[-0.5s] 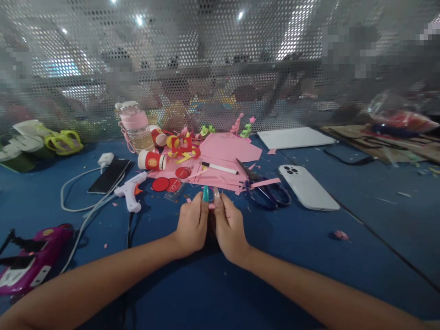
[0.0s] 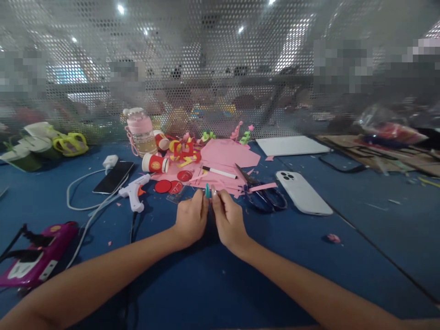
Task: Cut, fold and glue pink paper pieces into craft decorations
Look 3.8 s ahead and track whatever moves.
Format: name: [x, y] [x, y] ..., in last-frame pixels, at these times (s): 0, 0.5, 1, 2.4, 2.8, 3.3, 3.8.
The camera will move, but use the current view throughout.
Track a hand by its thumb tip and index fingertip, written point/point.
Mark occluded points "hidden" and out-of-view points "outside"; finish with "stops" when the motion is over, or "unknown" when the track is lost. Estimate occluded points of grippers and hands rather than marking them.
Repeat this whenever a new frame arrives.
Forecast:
small rolled pink paper piece: [210, 195] [209, 201] [209, 202] [210, 202] [211, 203] [214, 205] [214, 200]
left hand: [206, 194]/[205, 206] [202, 189]/[204, 201] [207, 191]/[209, 202] [205, 195]/[207, 204] [207, 193]/[209, 204] [209, 198]/[210, 209] [215, 200]/[214, 190]

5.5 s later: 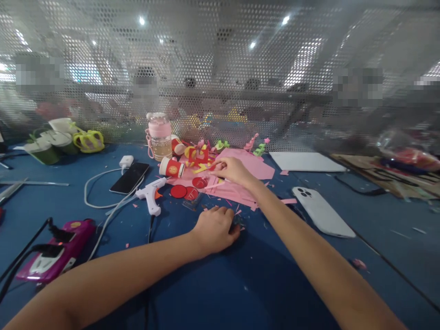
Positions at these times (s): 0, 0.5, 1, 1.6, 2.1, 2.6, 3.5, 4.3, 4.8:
pink paper sheet: [250, 164] [250, 164] [250, 164] [250, 164] [250, 164] [233, 165] [231, 177] stops
right hand: [211, 172]/[212, 167] [262, 213]/[249, 197] [246, 197]/[249, 200] [222, 181]/[219, 172] [219, 160]/[224, 147] [239, 167]/[227, 163] [226, 153]/[226, 150] stops

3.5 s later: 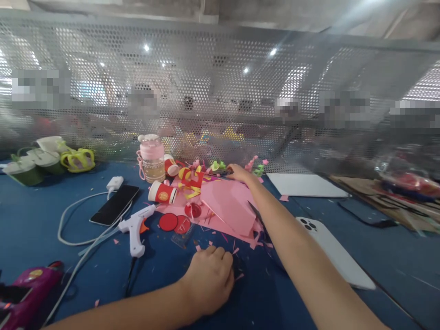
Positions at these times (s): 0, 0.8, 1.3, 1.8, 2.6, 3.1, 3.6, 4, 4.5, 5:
thin clear string: hidden hidden hidden hidden hidden hidden [232, 175] [235, 179] [231, 164] [226, 176]
left hand: [227, 266]/[227, 268] [228, 268]/[228, 270] [228, 267]/[228, 270] [227, 267]/[228, 270] [228, 267]/[228, 270] [229, 266]/[229, 269] [228, 264]/[227, 264] [222, 244]/[220, 243] [198, 206]/[194, 200] [189, 190]/[183, 171]
right hand: [224, 175]/[224, 171] [223, 177]/[222, 173] [221, 175]/[221, 172] [218, 175]/[217, 172] [218, 176]/[217, 171] [224, 168]/[223, 169] [242, 179]/[239, 181] [245, 184]/[243, 189] [244, 167]/[241, 178] [242, 171]/[242, 183]

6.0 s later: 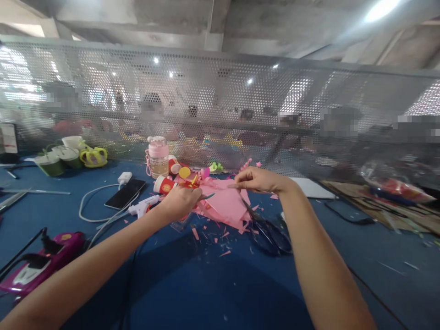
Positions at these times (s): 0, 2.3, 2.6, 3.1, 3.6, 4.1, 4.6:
thin clear string: [219, 190] [217, 181] [214, 183] [214, 184] [215, 187] [214, 194] [203, 196]
right hand: [231, 189]/[239, 194] [232, 172]/[235, 188] [242, 163]/[237, 190] [235, 185]/[236, 192] [241, 196]/[242, 197] [227, 187]/[228, 184] [255, 233]/[263, 223]

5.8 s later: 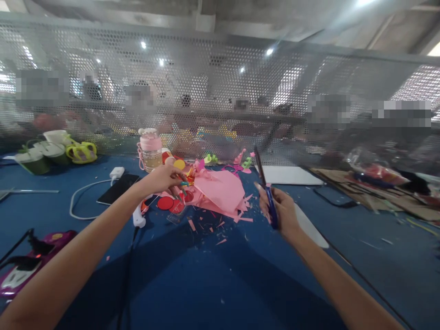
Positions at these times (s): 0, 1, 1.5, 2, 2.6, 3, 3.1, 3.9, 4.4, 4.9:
blue-handled scissors: [267, 192] [246, 209] [245, 209] [244, 211] [246, 211] [245, 210] [242, 208] [227, 195] [245, 197] [260, 203]
thin clear string: [191, 182] [203, 191] [205, 194] [204, 196] [210, 198] [209, 197] [208, 196] [194, 185] [200, 168] [222, 197]
left hand: [183, 184]/[186, 182] [198, 195]/[203, 196] [197, 197]/[204, 198] [199, 199]/[204, 202] [205, 201]/[209, 206] [204, 197]/[207, 204] [202, 197]/[203, 205] [189, 189]/[190, 195] [201, 172]/[200, 173] [208, 202]/[221, 193]
right hand: [257, 191]/[264, 198] [240, 202]/[239, 218] [243, 202]/[237, 218] [230, 204]/[235, 223] [229, 206]/[235, 224] [227, 204]/[237, 223] [225, 200]/[236, 221] [211, 184]/[222, 203] [251, 192]/[229, 206] [247, 188]/[241, 204]

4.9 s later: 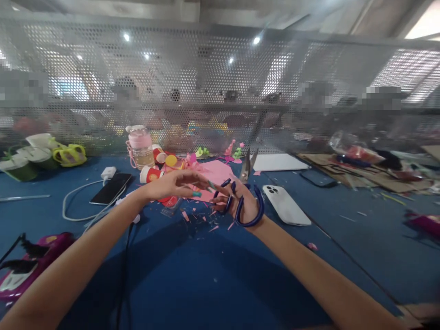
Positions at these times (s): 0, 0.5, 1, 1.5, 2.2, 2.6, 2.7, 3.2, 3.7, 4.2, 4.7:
blue-handled scissors: [243, 190] [249, 188] [251, 187] [252, 187] [253, 186] [252, 189] [252, 189] [226, 201] stops
thin clear string: [210, 188] [215, 193] [212, 191] [211, 189] [209, 194] [212, 195] [207, 191] [191, 165] [202, 183] [205, 188] [206, 187]
left hand: [196, 194]/[208, 184] [188, 199]/[205, 197] [186, 202]/[201, 203] [196, 184]/[200, 194] [200, 205]/[195, 206] [204, 205]/[198, 206] [198, 196]/[194, 198] [185, 169]/[183, 173] [196, 186]/[193, 189] [200, 191]/[194, 195] [200, 189]/[197, 193]
right hand: [232, 177]/[228, 192] [229, 179]/[231, 186] [228, 183]/[228, 182] [229, 182]/[228, 180] [229, 183]/[233, 185] [228, 183]/[230, 188] [233, 180]/[232, 192] [215, 197]/[220, 213] [216, 198]/[223, 215] [216, 198]/[223, 215] [210, 199]/[222, 216]

